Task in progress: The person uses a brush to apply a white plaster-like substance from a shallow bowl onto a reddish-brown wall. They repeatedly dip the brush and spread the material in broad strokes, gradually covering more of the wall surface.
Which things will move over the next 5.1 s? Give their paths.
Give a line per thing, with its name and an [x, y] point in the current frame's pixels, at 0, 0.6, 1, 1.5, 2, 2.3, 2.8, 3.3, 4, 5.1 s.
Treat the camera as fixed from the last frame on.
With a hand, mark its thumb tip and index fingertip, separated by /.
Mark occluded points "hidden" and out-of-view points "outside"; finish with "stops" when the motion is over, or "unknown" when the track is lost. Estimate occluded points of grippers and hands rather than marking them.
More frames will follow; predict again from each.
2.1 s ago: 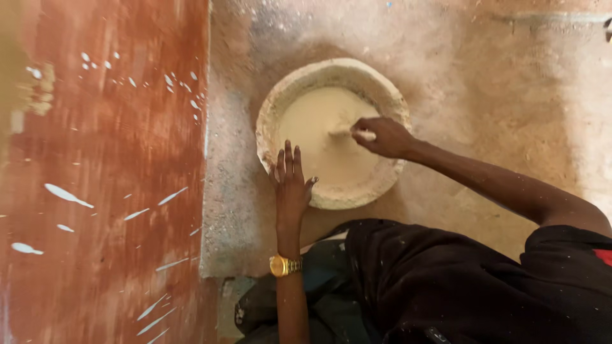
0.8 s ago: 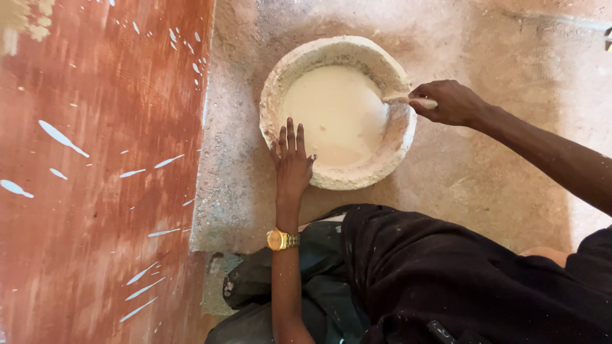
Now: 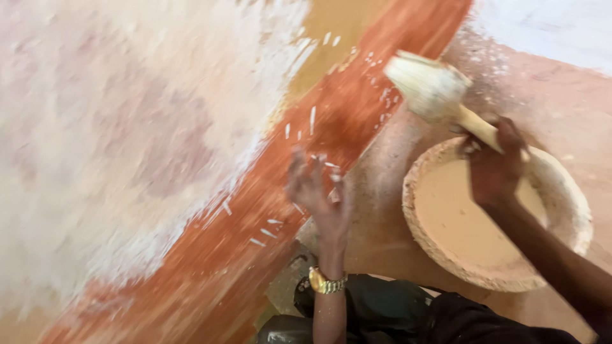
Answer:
white-handled paintbrush: [451, 108] [249, 166] [224, 156] [187, 112] [170, 178] [208, 104] [196, 167] [189, 70] [153, 155] [210, 51]
left hand: [336, 174]/[317, 153] [206, 231]/[162, 230] [150, 235]/[50, 262] [127, 239]/outside [141, 249]/outside [148, 246]/outside [105, 229]/outside [141, 240]/[15, 267] [99, 247]/outside [149, 202]/[13, 229]
right hand: [504, 131]/[488, 130] [293, 188]/[295, 170] [266, 162]/[259, 147] [231, 136]/[229, 119] [218, 182]/[208, 168] [248, 136]/[242, 115] [235, 175]/[223, 159] [234, 110]/[219, 72] [203, 171]/[179, 159] [245, 90]/[234, 59]

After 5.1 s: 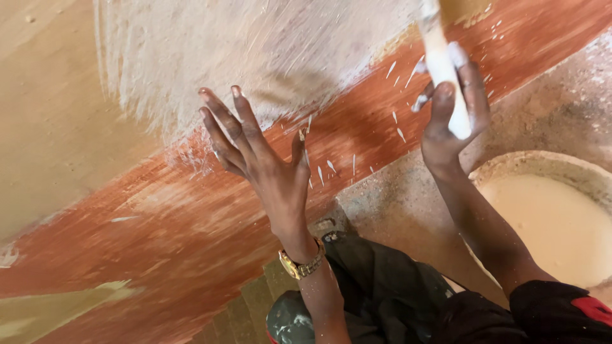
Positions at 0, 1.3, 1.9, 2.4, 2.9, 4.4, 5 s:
white-handled paintbrush: [434, 40] [389, 41] [334, 88] [337, 69] outside [429, 13] [322, 104]
left hand: [303, 137]/[238, 100] [265, 127]/[202, 72] [273, 126]/[203, 71] [273, 132]/[199, 85] [266, 135]/[190, 87] [266, 140]/[189, 93] [287, 138]/[180, 99]
right hand: [442, 86]/[447, 56] [407, 89]/[409, 58] [359, 120]/[359, 95] [356, 107]/[357, 86] [416, 53]/[426, 20] [458, 32]/[447, 9] [349, 139]/[343, 114]

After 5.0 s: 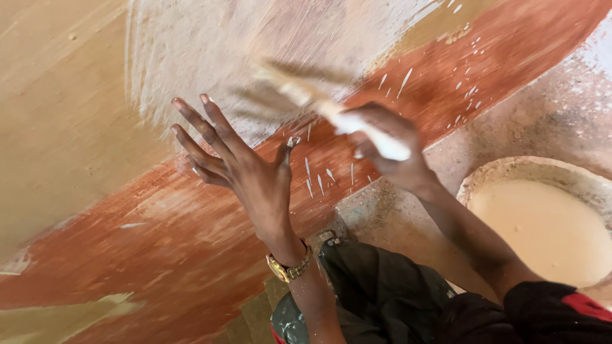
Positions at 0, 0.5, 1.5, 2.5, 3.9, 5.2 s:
white-handled paintbrush: [327, 108] [343, 115] [353, 116] [410, 62] [398, 54] [326, 127]
left hand: [294, 142]/[202, 104] [313, 143]/[236, 95] [292, 142]/[219, 104] [300, 144]/[234, 97] [290, 125]/[227, 83] [289, 132]/[214, 96]
right hand: [352, 139]/[346, 116] [358, 153]/[360, 131] [375, 150]/[377, 131] [411, 112]/[421, 86] [407, 99]/[413, 73] [358, 155]/[354, 133]

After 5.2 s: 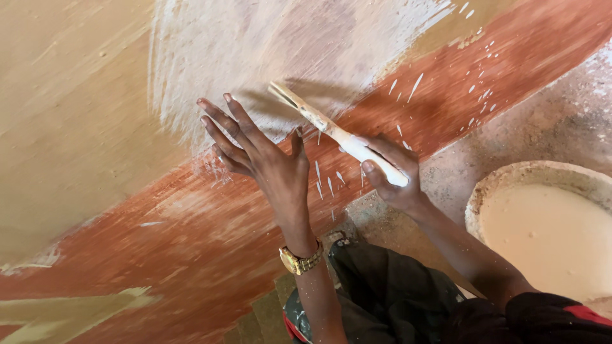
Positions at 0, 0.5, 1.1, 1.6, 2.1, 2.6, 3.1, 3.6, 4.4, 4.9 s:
white-handled paintbrush: [335, 133] [418, 69] [450, 65] [342, 135] [312, 155] [391, 104] [324, 145] [255, 196] [278, 140] [261, 171]
left hand: [299, 137]/[228, 105] [308, 135]/[248, 101] [316, 136]/[257, 100] [283, 162]/[210, 127] [278, 171]/[226, 128] [292, 176]/[239, 129] [240, 193]/[182, 157] [225, 194]/[160, 170] [234, 194]/[162, 164] [229, 200]/[160, 168]
right hand: [366, 160]/[363, 139] [425, 115]/[430, 89] [447, 111]/[454, 84] [372, 169]/[374, 143] [338, 191]/[338, 160] [391, 151]/[402, 124] [338, 186]/[342, 160] [280, 226]/[277, 205] [309, 179]/[310, 154] [298, 202]/[293, 181]

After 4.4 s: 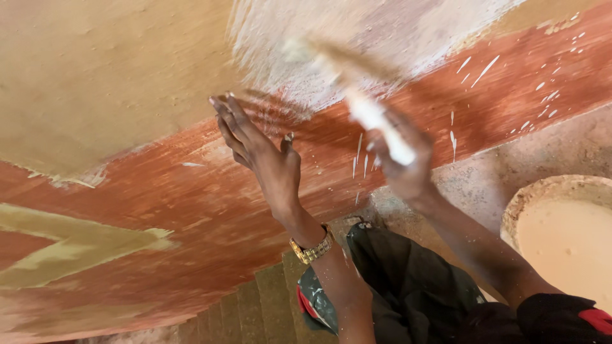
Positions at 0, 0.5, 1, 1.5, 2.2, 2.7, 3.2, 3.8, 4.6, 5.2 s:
white-handled paintbrush: [348, 91] [318, 125] [403, 85] [499, 46] [504, 49] [373, 111] [472, 82] [454, 102] [458, 97] [391, 128]
left hand: [284, 145]/[227, 96] [280, 148]/[226, 98] [326, 129]/[282, 76] [349, 119]/[332, 61] [364, 124]/[327, 62] [367, 122]/[325, 65] [371, 123]/[335, 63] [361, 137]/[344, 76] [366, 135]/[329, 87] [356, 132]/[304, 97]
right hand: [372, 137]/[378, 111] [348, 163]/[349, 139] [409, 133]/[424, 105] [486, 100]/[507, 70] [511, 94]/[523, 66] [389, 146]/[393, 124] [480, 127]/[488, 108] [464, 142]/[478, 122] [467, 144]/[477, 116] [408, 172]/[415, 146]

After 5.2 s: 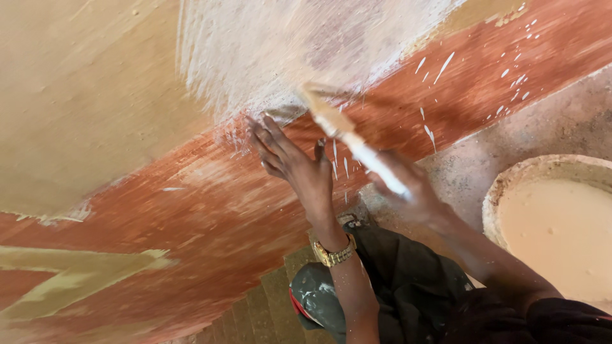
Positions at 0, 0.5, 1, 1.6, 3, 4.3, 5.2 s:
white-handled paintbrush: [348, 137] [382, 95] [385, 93] [322, 137] [342, 121] [336, 96] [332, 132]
left hand: [319, 141]/[261, 118] [323, 142]/[264, 114] [318, 142]/[258, 117] [268, 170]/[225, 139] [304, 146]/[258, 114] [303, 141]/[229, 132] [329, 135]/[256, 119]
right hand: [370, 177]/[370, 152] [385, 143]/[392, 119] [397, 138]/[407, 113] [346, 177]/[344, 153] [368, 159]/[369, 133] [354, 143]/[355, 120] [364, 162]/[358, 146]

